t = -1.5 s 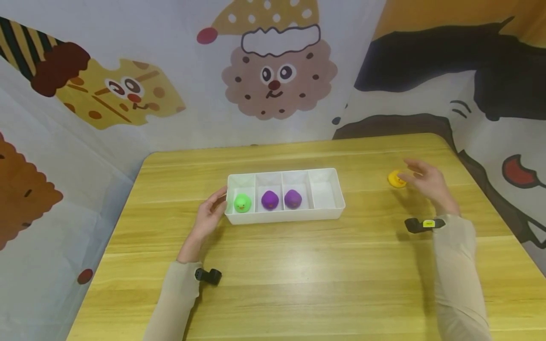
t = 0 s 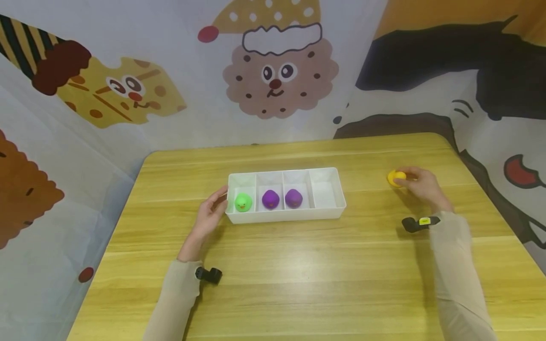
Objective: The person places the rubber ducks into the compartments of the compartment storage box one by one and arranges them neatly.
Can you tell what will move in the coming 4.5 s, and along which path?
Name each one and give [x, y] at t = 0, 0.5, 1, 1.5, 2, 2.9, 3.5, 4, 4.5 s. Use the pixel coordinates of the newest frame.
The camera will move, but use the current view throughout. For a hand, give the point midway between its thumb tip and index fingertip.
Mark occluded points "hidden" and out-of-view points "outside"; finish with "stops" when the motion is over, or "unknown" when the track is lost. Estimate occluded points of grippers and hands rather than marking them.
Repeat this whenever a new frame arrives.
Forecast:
yellow rubber duck: [397, 178] [394, 178] [390, 174] [379, 174] [363, 176] [335, 181] [325, 189] [323, 194] [322, 198]
right hand: [399, 175] [396, 175] [391, 173] [380, 174] [363, 176] [336, 184] [325, 192] [321, 197] [320, 200]

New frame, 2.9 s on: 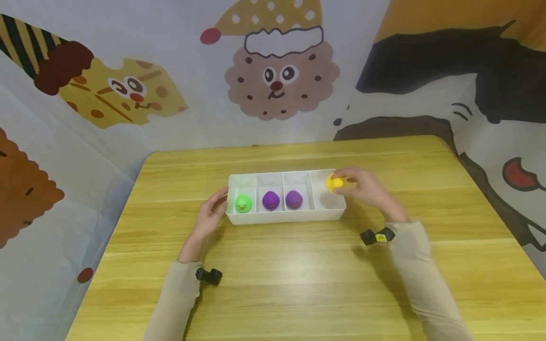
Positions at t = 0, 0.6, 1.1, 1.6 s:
yellow rubber duck: [335, 183] [325, 190] [323, 195] [323, 199]
right hand: [336, 185] [325, 193] [321, 199] [320, 201]

